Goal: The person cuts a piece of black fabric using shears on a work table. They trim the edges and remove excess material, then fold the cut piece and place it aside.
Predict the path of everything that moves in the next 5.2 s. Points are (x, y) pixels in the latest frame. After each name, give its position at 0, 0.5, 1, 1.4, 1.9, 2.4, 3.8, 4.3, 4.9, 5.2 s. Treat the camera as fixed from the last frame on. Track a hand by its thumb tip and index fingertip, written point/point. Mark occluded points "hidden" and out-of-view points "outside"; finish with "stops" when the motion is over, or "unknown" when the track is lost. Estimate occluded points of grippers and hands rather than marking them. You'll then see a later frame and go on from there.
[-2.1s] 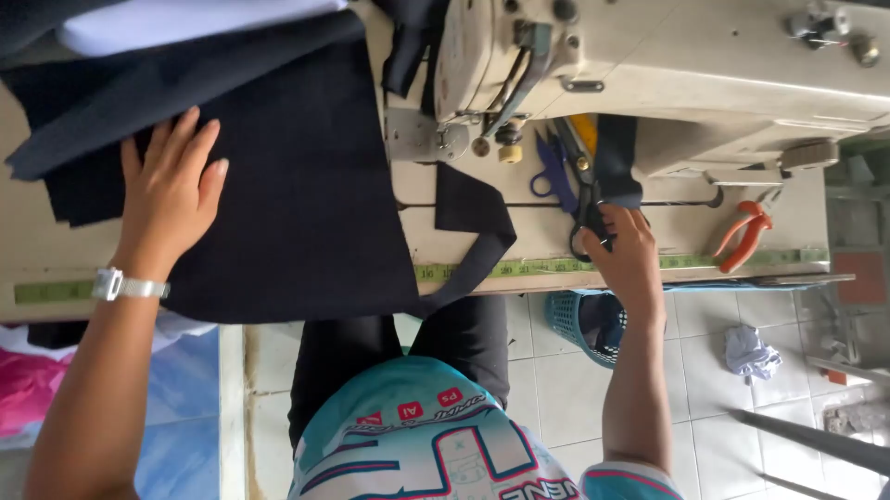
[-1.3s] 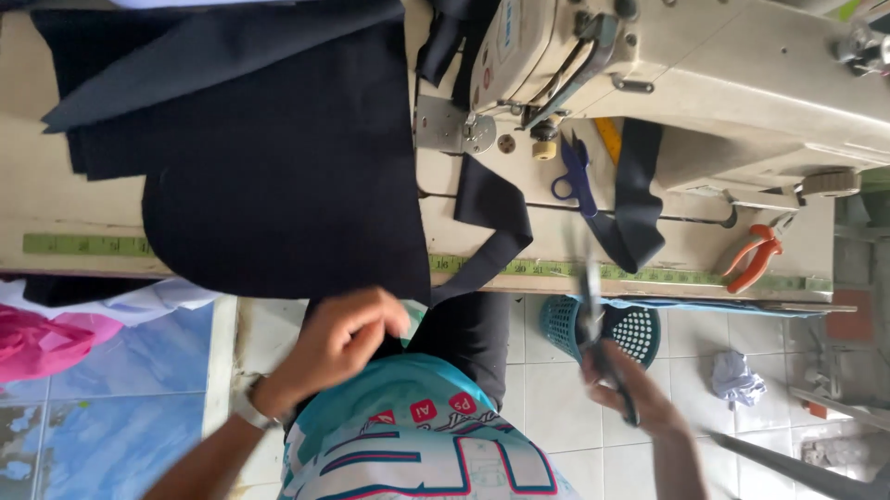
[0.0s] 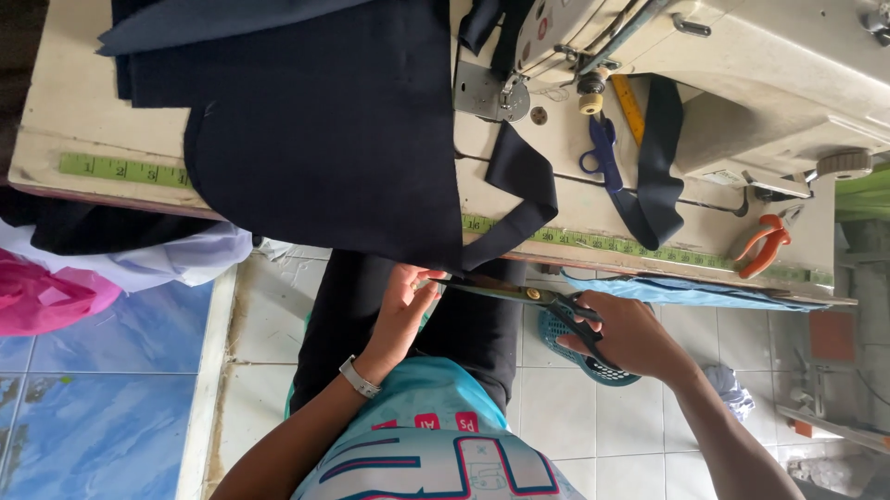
large black tailor's shears: (535, 296) (535, 295) (528, 284) (526, 280) (539, 268) (605, 165) (604, 168) (581, 158) (582, 190) (545, 224)
black fabric piece with a curved end: (327, 199) (325, 196) (325, 198) (322, 195) (323, 192) (323, 192) (323, 192) (292, 185) (286, 194) (283, 190)
large folded black fabric panel: (285, 53) (285, 53) (285, 53) (285, 53) (285, 53) (285, 53) (285, 53) (282, 40) (280, 50) (268, 45)
black fabric strip: (526, 189) (520, 196) (518, 199) (516, 199) (517, 202) (514, 249) (641, 331) hidden hidden hidden
left hand: (434, 285)/(431, 267) (451, 293)/(426, 250) (446, 292)/(445, 281) (445, 291)/(446, 281) (449, 292)/(452, 287) (497, 355)/(494, 349) (315, 121)/(318, 96) (290, 106)/(283, 51) (355, 186)/(322, 147) (362, 202)/(322, 152)
right hand: (562, 341)/(574, 317) (569, 334)/(577, 314) (565, 324)/(573, 301) (564, 315)/(572, 294) (577, 303)/(591, 297) (593, 210)/(631, 198) (667, 338)/(679, 337) (606, 231)/(612, 204) (609, 250)/(598, 241) (576, 274)/(585, 286)

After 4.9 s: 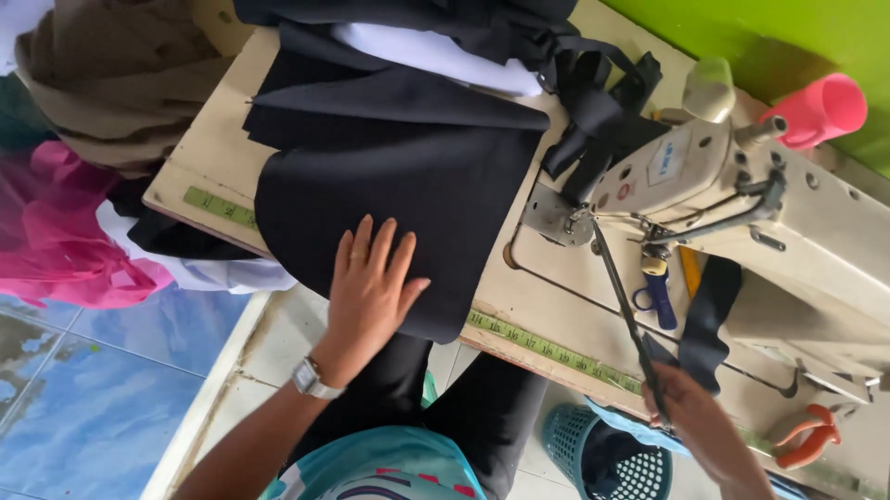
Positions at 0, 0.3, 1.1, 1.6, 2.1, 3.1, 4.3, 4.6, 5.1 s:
large black tailor's shears: (633, 326) (590, 354) (577, 334) (548, 289) (542, 279) (518, 270) (463, 251) (447, 243) (428, 231)
large folded black fabric panel: (396, 139) (389, 132) (378, 138) stops
left hand: (429, 277)/(411, 237) (429, 291)/(409, 239) (431, 288)/(398, 234) (433, 285)/(395, 230) (429, 284)/(391, 230) (424, 286)/(382, 231) stops
right hand: (646, 393)/(637, 379) (610, 412)/(616, 427) (610, 377)/(614, 384) (582, 334)/(594, 333) (582, 323)/(592, 320) (561, 306)/(573, 304) (507, 296)/(523, 297) (497, 291)/(509, 291) (478, 276)/(490, 278)

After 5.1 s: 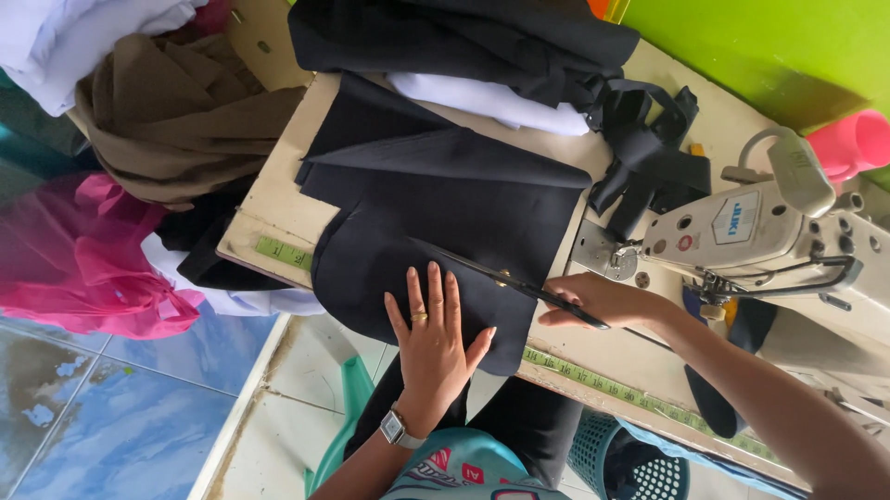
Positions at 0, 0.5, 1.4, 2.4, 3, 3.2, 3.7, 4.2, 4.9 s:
large black tailor's shears: (509, 281) (488, 269) (446, 247) (690, 377) (664, 343) stops
black fabric piece with a curved end: (414, 294) (414, 294) (414, 294) (423, 298) (430, 295) (432, 298) (455, 290) (478, 262) (496, 248)
large folded black fabric panel: (439, 178) (439, 178) (439, 178) (439, 178) (439, 178) (438, 182) (603, 68) hidden hidden
left hand: (493, 328)/(452, 275) (491, 327)/(450, 274) (491, 328)/(449, 276) (507, 335)/(475, 280) (507, 332)/(476, 276) (507, 333)/(476, 278) (493, 349)/(507, 280) (477, 333)/(520, 292) (490, 263)/(491, 246)
right hand: (542, 313)/(551, 313) (519, 304)/(535, 301) (480, 285)/(498, 277) (681, 418)/(698, 444) (609, 329)/(626, 312) (494, 219)/(511, 177) (725, 89)/(753, 84) (544, 277)/(530, 257) (547, 284)/(542, 274)

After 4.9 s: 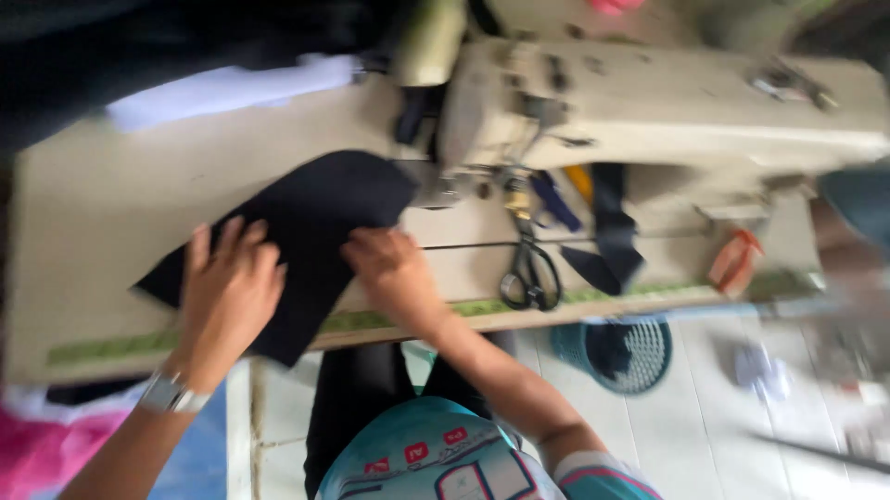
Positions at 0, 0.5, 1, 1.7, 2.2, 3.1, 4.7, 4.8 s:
black fabric piece with a curved end: (292, 247) (318, 237) (279, 247) (267, 251) (261, 254) (284, 252) (227, 106) (192, 114)
left hand: (285, 266)/(272, 251) (318, 264)/(298, 227) (283, 263)/(271, 220) (199, 256)/(204, 222) (216, 324)/(218, 315) (206, 354)/(204, 347) (246, 197)/(241, 212) (221, 186)/(220, 191)
right hand: (355, 258)/(344, 251) (372, 276)/(367, 263) (367, 268)/(359, 247) (301, 293)/(284, 254) (298, 297)/(281, 256) (294, 299)/(280, 258) unknown

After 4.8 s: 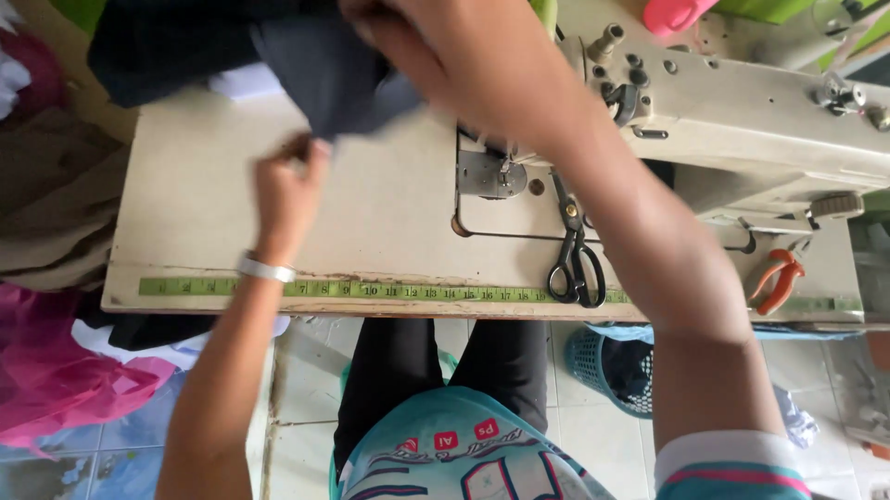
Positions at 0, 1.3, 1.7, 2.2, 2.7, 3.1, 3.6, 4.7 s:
black fabric piece with a curved end: (331, 72) (411, 211) (411, 210) (406, 210) (392, 212) (393, 211) (395, 209) (387, 204)
left hand: (324, 147)/(321, 151) (379, 215)/(382, 175) (423, 236)/(430, 178) (333, 188)/(335, 158) (291, 163)/(280, 161) (290, 174)/(282, 164) (295, 172)/(287, 166) (279, 163)/(276, 160)
right hand: (400, 53)/(386, 59) (440, 280)/(436, 274) (442, 281)/(440, 274) (445, 278)/(440, 274) (438, 283)/(434, 277) (439, 288)/(432, 275) (433, 307)/(431, 296) (417, 305)/(412, 307)

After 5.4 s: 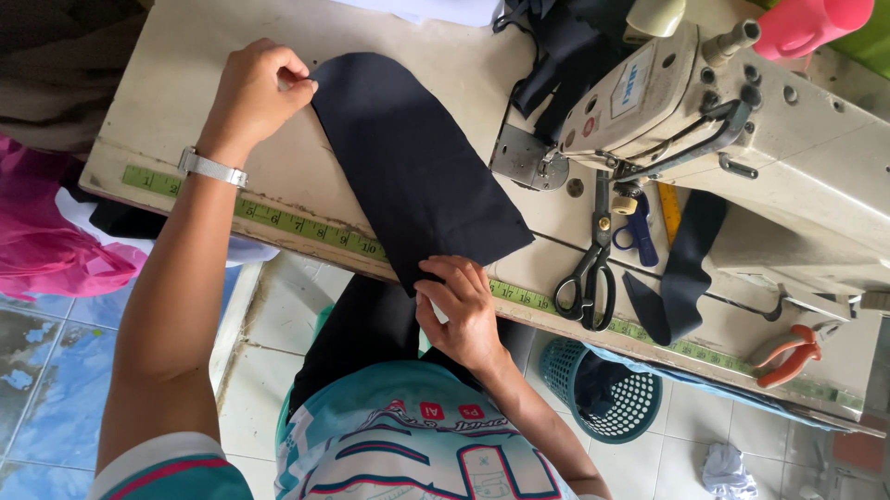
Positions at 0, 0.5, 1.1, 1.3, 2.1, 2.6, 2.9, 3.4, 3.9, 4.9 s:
left hand: (308, 85)/(304, 85) (311, 89)/(308, 95) (308, 91)/(306, 95) (306, 91)/(306, 96) (302, 89)/(307, 93) (322, 92)/(317, 72) (407, 180)/(393, 147) (408, 169)/(385, 122) (393, 141)/(379, 103) (403, 142)/(384, 86)
right hand: (423, 289)/(418, 288) (428, 288)/(424, 288) (439, 289)/(435, 291) (443, 293)/(437, 294) (426, 298)/(429, 297) (415, 267)/(409, 260) (412, 270)/(407, 259) (536, 303)/(526, 291) (566, 299)/(558, 289) (502, 240)/(500, 222)

